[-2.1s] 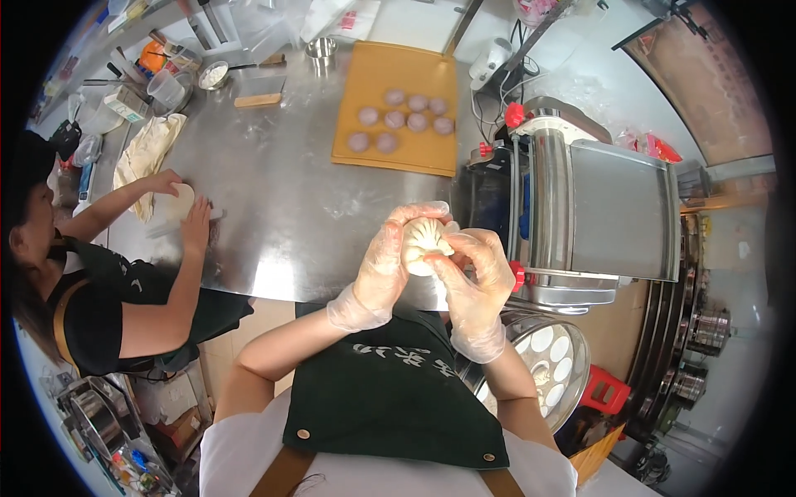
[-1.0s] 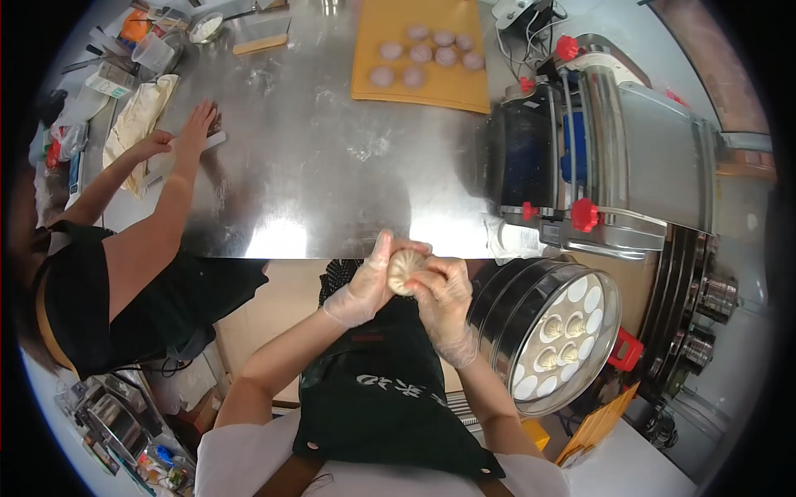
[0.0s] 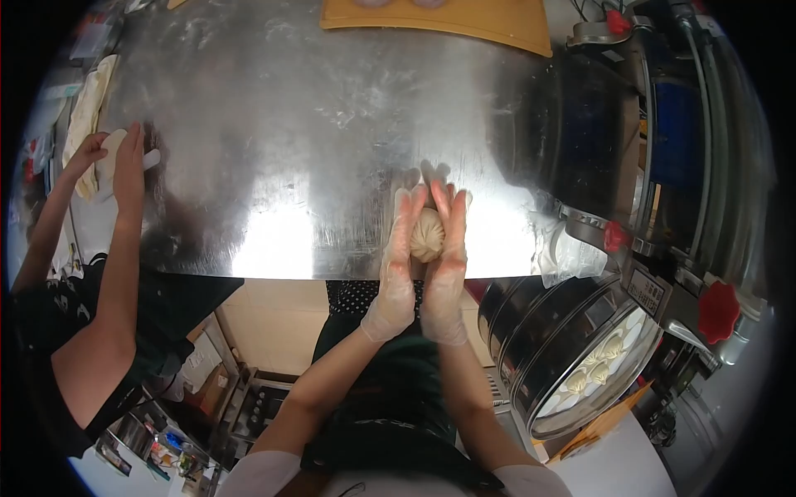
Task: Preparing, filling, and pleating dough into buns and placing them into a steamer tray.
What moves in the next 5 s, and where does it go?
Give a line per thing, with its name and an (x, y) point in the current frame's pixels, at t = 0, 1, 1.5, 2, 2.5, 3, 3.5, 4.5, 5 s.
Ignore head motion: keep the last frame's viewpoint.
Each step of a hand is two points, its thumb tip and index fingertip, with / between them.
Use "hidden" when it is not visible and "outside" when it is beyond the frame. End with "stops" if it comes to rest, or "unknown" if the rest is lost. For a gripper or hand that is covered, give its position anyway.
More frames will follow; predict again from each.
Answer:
pleated white bun: (427, 235) (431, 226) (435, 223) (435, 230) (437, 226) (446, 232) (425, 240) (601, 400) (626, 318)
left hand: (396, 270)/(404, 190) (390, 261)/(399, 181) (403, 250)/(409, 181) (401, 257)/(412, 182) (405, 253)/(410, 186) (414, 254)/(424, 188) (345, 227)/(326, 182) (637, 403)/(625, 385) (585, 376)/(570, 354)
right hand: (469, 268)/(467, 191) (481, 283)/(470, 190) (472, 255)/(460, 182) (479, 265)/(466, 185) (492, 264)/(481, 186) (495, 259)/(483, 190) (441, 269)/(485, 225) (606, 421)/(635, 403) (635, 337)/(647, 325)

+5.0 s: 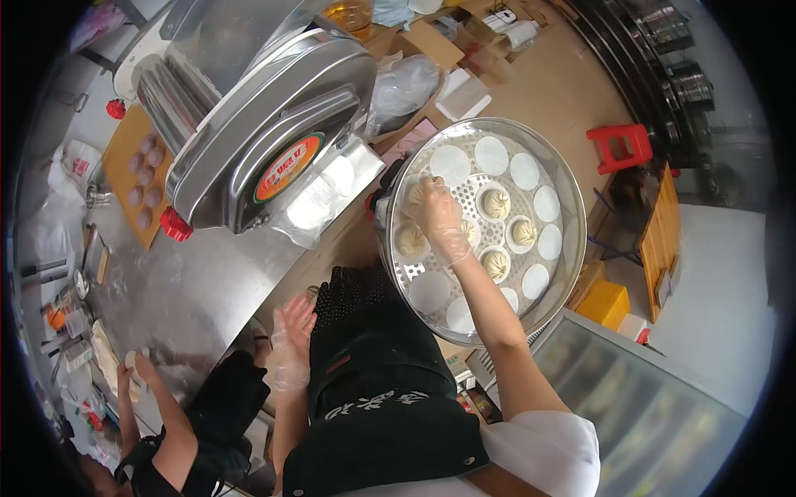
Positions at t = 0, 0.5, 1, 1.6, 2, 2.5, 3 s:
left hand: (275, 310)/(299, 296) (267, 325)/(288, 315) (268, 341)/(285, 328) (182, 365)/(192, 353) (159, 366)/(166, 356) (156, 363)/(161, 352) (154, 359)/(161, 347)
right hand: (416, 207)/(424, 182) (451, 233)/(472, 205) (410, 294)/(416, 264) (241, 380)/(236, 347) (193, 382)/(186, 352) (183, 346)/(176, 318) (189, 333)/(181, 305)

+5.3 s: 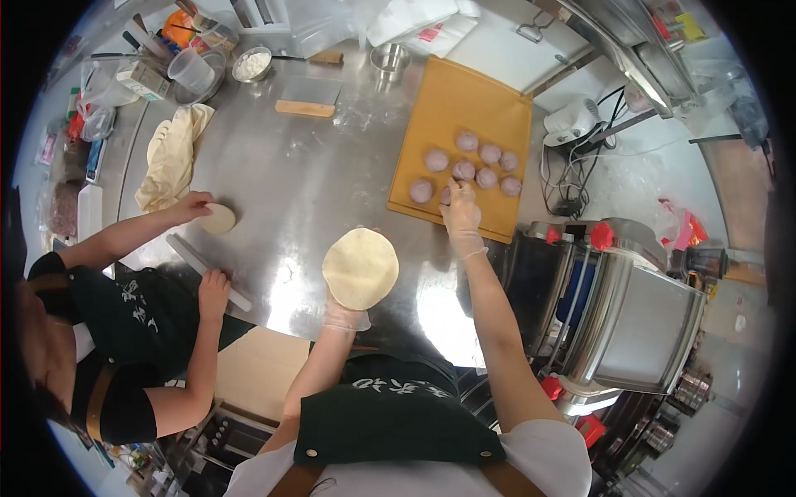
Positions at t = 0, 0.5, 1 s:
flat round dough wrapper: (361, 267) (390, 274) (401, 338)
purple filling ball: (449, 195) (417, 271) hidden
left hand: (333, 249)/(360, 233) (374, 249)/(403, 239) (391, 306)/(423, 289)
right hand: (443, 209)/(453, 180) (415, 289)/(429, 252) (384, 382)/(400, 309)

